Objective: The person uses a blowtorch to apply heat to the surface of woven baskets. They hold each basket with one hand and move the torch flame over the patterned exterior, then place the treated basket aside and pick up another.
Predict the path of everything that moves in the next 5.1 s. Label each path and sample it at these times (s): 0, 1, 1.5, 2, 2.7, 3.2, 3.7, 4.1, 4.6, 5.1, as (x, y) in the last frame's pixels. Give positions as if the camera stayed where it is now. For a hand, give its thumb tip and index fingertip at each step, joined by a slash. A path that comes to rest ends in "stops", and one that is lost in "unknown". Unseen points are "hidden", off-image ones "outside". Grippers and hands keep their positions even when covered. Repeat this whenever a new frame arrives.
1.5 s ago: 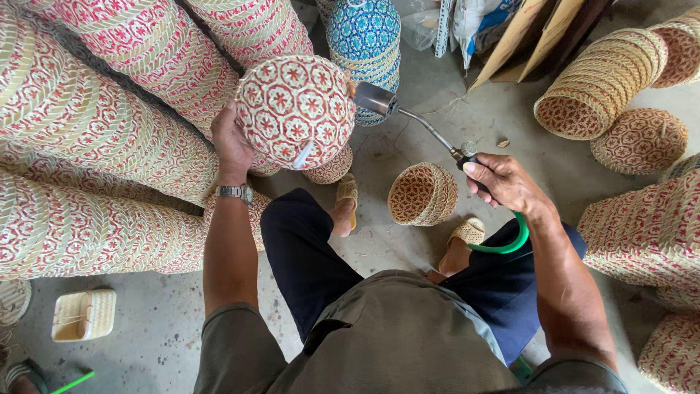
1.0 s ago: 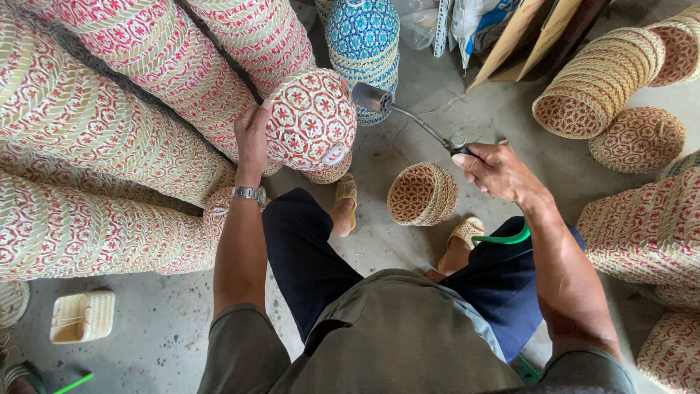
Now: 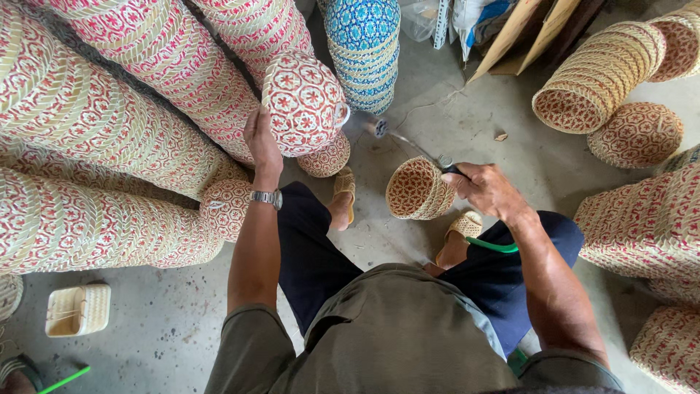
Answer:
blowtorch with green hose: (432, 159) (412, 156) (420, 158) (431, 156) (440, 139) (447, 133) (456, 108) (450, 89) (465, 85) (454, 101)
red-patterned woven dome basket: (303, 104) (314, 104) (304, 102) (305, 102) (330, 109) (296, 77) (332, 90) (354, 96) (402, 141) (386, 146)
left hand: (264, 108)/(274, 114) (289, 121)/(296, 116) (267, 134)/(278, 127) (261, 133)/(273, 118) (309, 117)/(313, 109) (314, 141)/(324, 121) (335, 157)/(341, 149) (363, 164)/(371, 149) (412, 176)/(395, 136) (343, 159)/(349, 157)
right hand: (445, 178)/(452, 182) (430, 175)/(439, 177) (436, 177)/(443, 180) (446, 175)/(454, 186) (453, 160)/(457, 162) (461, 156)/(472, 163) (466, 130)/(476, 146) (443, 125)/(462, 136) (454, 127)/(468, 132) (452, 136)/(465, 139)

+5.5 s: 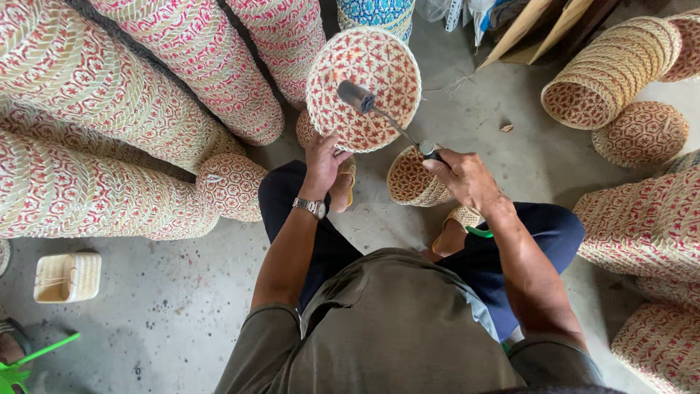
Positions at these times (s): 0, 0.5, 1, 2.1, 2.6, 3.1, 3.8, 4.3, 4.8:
blowtorch with green hose: (409, 138) (425, 141) (441, 132) (430, 144) (441, 156) (454, 130) (437, 119) (464, 138) (475, 144)
red-patterned woven dome basket: (363, 90) (301, 67) (323, 86) (353, 82) (349, 86) (360, 91) (366, 104) (359, 104) (336, 109)
left hand: (334, 134)/(333, 125) (300, 125)/(288, 114) (319, 137)/(309, 127) (325, 128)/(322, 117) (318, 124)/(317, 118) (322, 121)/(323, 114) (318, 103)/(319, 105) (313, 94)/(313, 95) (315, 67)/(326, 43)
right hand: (426, 164)/(435, 161) (438, 172)/(449, 170) (453, 159)/(464, 161) (443, 170)/(455, 174) (456, 185)/(464, 184) (461, 158)/(473, 163) (457, 142)/(462, 162) (485, 162)/(484, 184) (498, 170)/(498, 196)

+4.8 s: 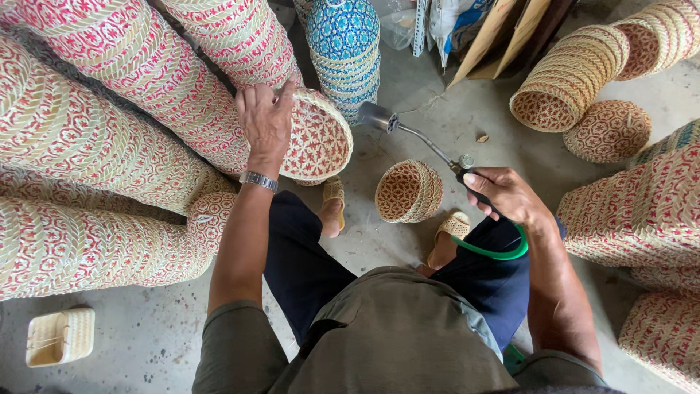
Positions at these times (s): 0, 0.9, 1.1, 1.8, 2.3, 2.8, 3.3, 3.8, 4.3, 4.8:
blowtorch with green hose: (442, 154) (430, 131) (427, 152) (442, 124) (432, 119) (340, 152) (339, 130) (327, 129) (368, 121) (429, 119)
red-patterned woven dome basket: (310, 136) (312, 122) (292, 119) (178, 181) (166, 193) (192, 150) (205, 155) (210, 154) (172, 195) (203, 218)
left hand: (286, 100)/(293, 78) (284, 126)/(284, 115) (252, 138)/(251, 123) (154, 234)/(141, 224) (149, 258)/(141, 245) (151, 210)/(141, 193) (141, 193)/(128, 171) (170, 182)/(150, 161) (144, 242)/(128, 234) (205, 237)/(182, 246)
right hand: (466, 176)/(470, 201) (446, 146)/(453, 168) (447, 166)/(454, 188) (455, 151)/(453, 162) (444, 148)/(446, 165) (365, 163)/(382, 179) (370, 144)/(385, 160) (351, 144)/(365, 150) (393, 142)/(401, 157) (445, 143)/(453, 168)

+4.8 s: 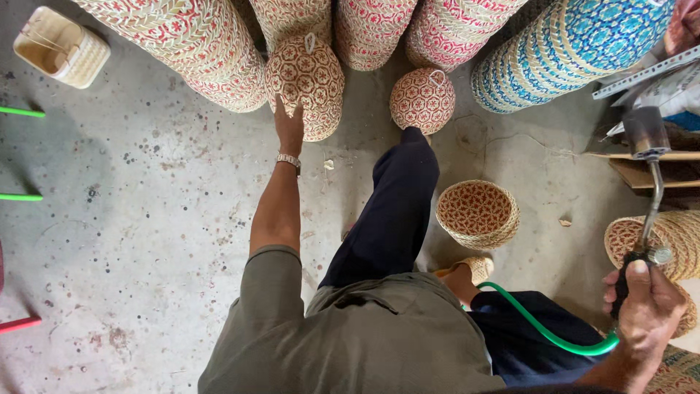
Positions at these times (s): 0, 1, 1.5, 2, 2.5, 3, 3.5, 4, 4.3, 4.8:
blowtorch with green hose: (649, 224) (656, 293) (658, 247) outside outside (683, 244) (638, 220) (614, 210) (613, 205) (624, 243)
red-patterned woven dome basket: (475, 209) (475, 209) (475, 209) (475, 209) (486, 203) (466, 209) (507, 201) (514, 180) (511, 157) (490, 95)
short stack of woven baskets: (493, 238) (493, 238) (493, 238) (493, 238) (493, 238) (487, 232) (525, 233) (502, 226) stops
left hand: (300, 99)/(273, 86) (312, 54)/(314, 28) (313, 82)/(307, 53) (426, 90)/(423, 65) (511, 228)/(516, 211) (489, 230)/(484, 229) (548, 217)/(539, 223) (549, 191)/(545, 190) (549, 174)/(539, 177) (509, 73)/(495, 91)
right hand: (638, 261)/(611, 282) (665, 289)/(646, 294) (650, 266)/(623, 283) (671, 281)/(653, 288) (669, 272)/(667, 277) (645, 258)/(649, 270) (592, 228)/(607, 248) (575, 221)/(585, 238) (589, 228)/(592, 238) (624, 282)/(612, 294)

